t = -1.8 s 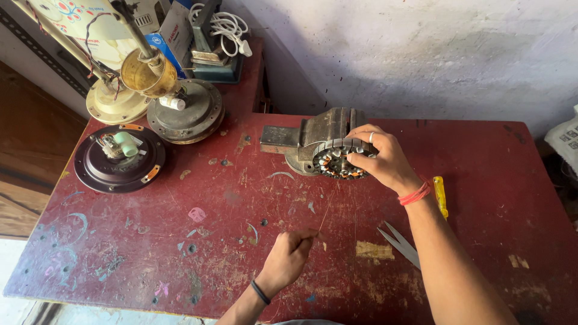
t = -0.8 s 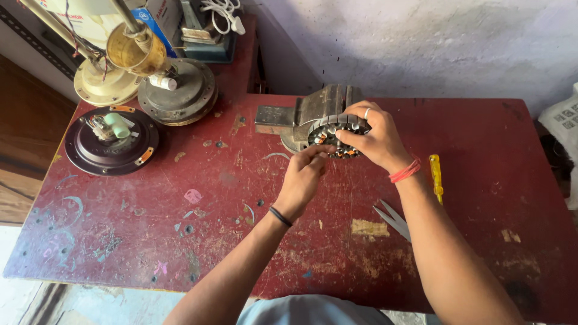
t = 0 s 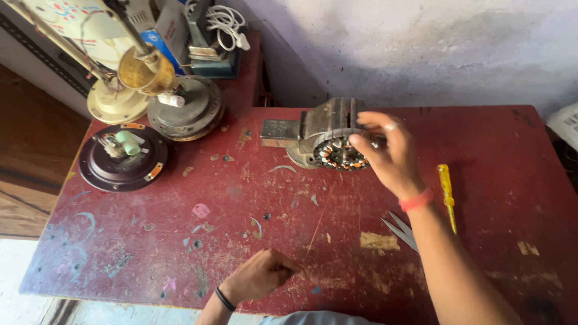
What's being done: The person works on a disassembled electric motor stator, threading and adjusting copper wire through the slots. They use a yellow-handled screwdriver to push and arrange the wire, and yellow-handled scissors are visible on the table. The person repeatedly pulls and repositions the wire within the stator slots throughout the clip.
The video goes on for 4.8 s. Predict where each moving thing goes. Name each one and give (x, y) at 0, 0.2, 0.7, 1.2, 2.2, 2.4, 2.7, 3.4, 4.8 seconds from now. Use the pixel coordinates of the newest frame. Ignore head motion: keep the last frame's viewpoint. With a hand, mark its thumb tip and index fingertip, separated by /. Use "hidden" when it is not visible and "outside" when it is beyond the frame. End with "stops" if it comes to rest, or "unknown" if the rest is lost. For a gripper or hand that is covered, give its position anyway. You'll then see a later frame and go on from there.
thin copper wire: (317, 227) (323, 236) (338, 194) (344, 218) (340, 144) (340, 143) (340, 144) (344, 159) (348, 194)
left hand: (291, 272)/(307, 272) (288, 286)/(307, 290) (299, 252)/(322, 243) (337, 173)/(339, 164) (335, 148)/(343, 157) (335, 148)/(345, 157) (335, 146)/(347, 158) (341, 161)/(350, 171) (344, 206)/(344, 202)
right hand: (357, 139)/(362, 121) (375, 155)/(375, 154) (338, 180)/(338, 177) (344, 204)/(343, 191) (349, 126)/(349, 122) (348, 125)/(347, 123) (344, 124)/(344, 122) (346, 127)/(345, 122) (347, 150)/(345, 125)

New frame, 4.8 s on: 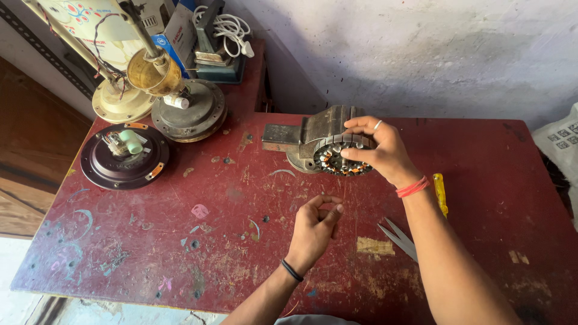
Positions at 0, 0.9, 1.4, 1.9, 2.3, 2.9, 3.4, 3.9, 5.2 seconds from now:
thin copper wire: (345, 197) (337, 199) (334, 203) (329, 213) (330, 217) (333, 218) (343, 230) (341, 196) (328, 186)
yellow-handled screwdriver: (443, 208) (443, 208) (443, 208) (443, 208) (443, 208) (443, 208) (443, 208) (443, 208) (376, 111)
left hand: (341, 208)/(341, 204) (323, 221)/(332, 214) (322, 225)/(327, 220) (314, 243)/(321, 237) (311, 257)/(319, 252) (313, 269)/(321, 268) (324, 274)/(337, 271) (339, 179)/(348, 181) (317, 204)/(320, 205)
right hand: (347, 153)/(345, 129) (340, 158)/(344, 135) (344, 153)/(346, 136) (343, 155)/(349, 132) (344, 153)/(353, 130) (379, 189)/(378, 186) (342, 204)/(340, 199) (331, 260)/(329, 254) (354, 131)/(360, 122)

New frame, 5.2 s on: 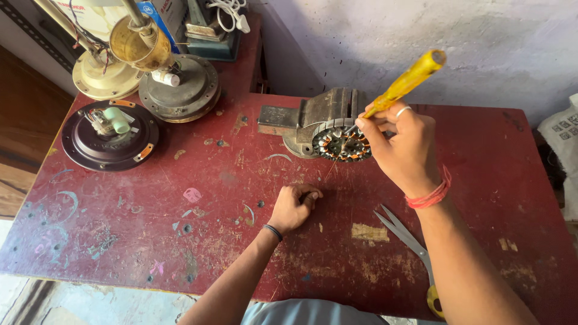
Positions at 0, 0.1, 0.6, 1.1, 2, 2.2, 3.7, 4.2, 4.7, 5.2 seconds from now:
thin copper wire: (328, 176) (329, 176) (328, 175) (328, 175) (328, 175) (328, 175) (331, 228) (343, 201) (345, 210) (342, 149)
yellow-handled screwdriver: (388, 97) (384, 96) (367, 91) (370, 93) (368, 102) (379, 99) (472, 176) stops
left hand: (316, 194)/(319, 195) (315, 194)/(319, 196) (315, 195)/(319, 196) (314, 196)/(320, 199) (312, 197)/(319, 199) (314, 197)/(320, 198) (308, 276)/(320, 281) (313, 253)/(333, 231) (343, 171)/(344, 165) (335, 152)/(340, 160)
right hand: (362, 119)/(368, 110) (359, 117)/(368, 110) (351, 116)/(359, 110) (353, 119)/(358, 112) (350, 123)/(357, 118) (356, 121)/(359, 117) (393, 182)/(393, 183) (345, 191)/(341, 187) (354, 195)/(350, 189) (352, 120)/(353, 118)

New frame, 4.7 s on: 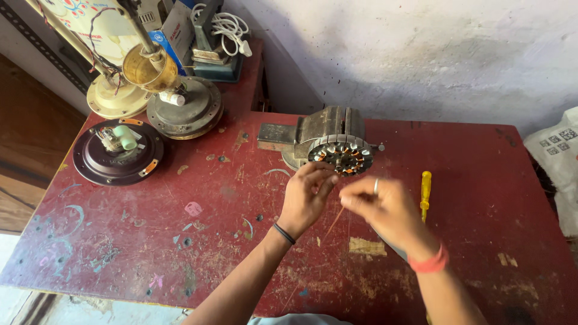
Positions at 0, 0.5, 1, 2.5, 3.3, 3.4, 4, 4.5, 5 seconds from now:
thin copper wire: (338, 217) (334, 158) (331, 157) (339, 170) (338, 186) (337, 192) (338, 210) (345, 218) (345, 213)
left hand: (335, 179)/(337, 174) (328, 161)/(334, 169) (327, 157)/(333, 161) (336, 173)/(340, 180) (328, 193)/(336, 191) (327, 202)/(339, 199) (324, 236)/(334, 229) (320, 253)/(336, 242) (324, 251)/(341, 239)
right hand: (345, 202)/(342, 196) (343, 130)/(344, 129) (336, 130)/(336, 124) (339, 132)/(337, 119) (337, 157)/(340, 132) (336, 158)/(340, 133) (334, 158)/(338, 135) (333, 159)/(337, 135) (336, 155)/(339, 133)

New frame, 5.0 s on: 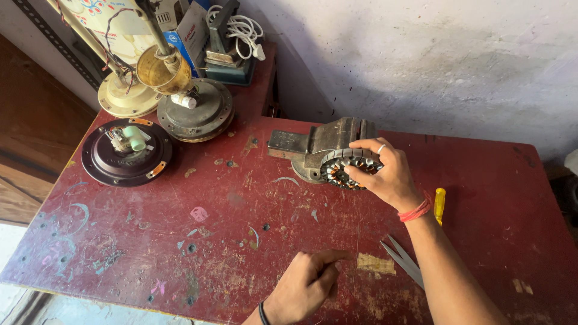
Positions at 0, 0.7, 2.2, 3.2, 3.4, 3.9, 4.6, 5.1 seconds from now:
thin copper wire: (356, 230) (344, 229) (343, 241) (361, 246) (356, 238) (357, 237) (336, 237) (361, 229)
left hand: (331, 270)/(350, 257) (319, 277)/(336, 270) (316, 294)/(336, 298) (354, 287)/(362, 293) (335, 293)/(346, 290) (349, 211)/(358, 213) (330, 230)/(340, 198) (349, 183)/(350, 183)
right hand: (349, 169)/(352, 146) (345, 170)/(352, 146) (366, 176)/(355, 176) (367, 201)/(356, 194) (349, 186)/(342, 185) (326, 297)/(318, 289) (340, 243)/(335, 235) (369, 214)/(371, 199)

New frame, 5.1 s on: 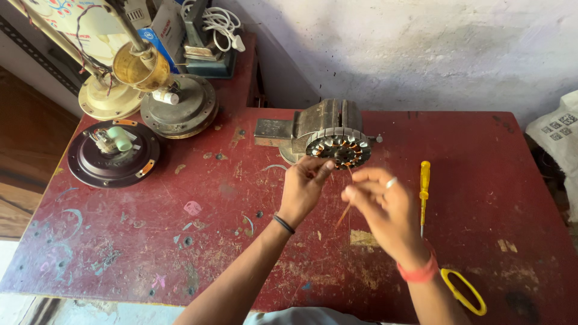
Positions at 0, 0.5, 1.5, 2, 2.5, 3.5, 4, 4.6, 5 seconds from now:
thin copper wire: (346, 208) (333, 149) (322, 165) (328, 178) (328, 188) (330, 207) (328, 212) (323, 217) (322, 217)
left hand: (332, 165)/(334, 166) (325, 152)/(334, 157) (326, 164)/(319, 158) (331, 187)/(327, 182) (327, 202)/(325, 199) (315, 237)/(329, 230) (311, 245)/(323, 239) (307, 268)/(315, 265) (305, 267)/(314, 262)
right hand: (350, 192)/(352, 177) (337, 122)/(339, 119) (326, 144)/(326, 129) (329, 149)/(332, 132) (328, 155)/(336, 132) (326, 157)/(333, 133) (327, 155)/(334, 134) (338, 149)/(336, 135) (354, 142)/(359, 127)

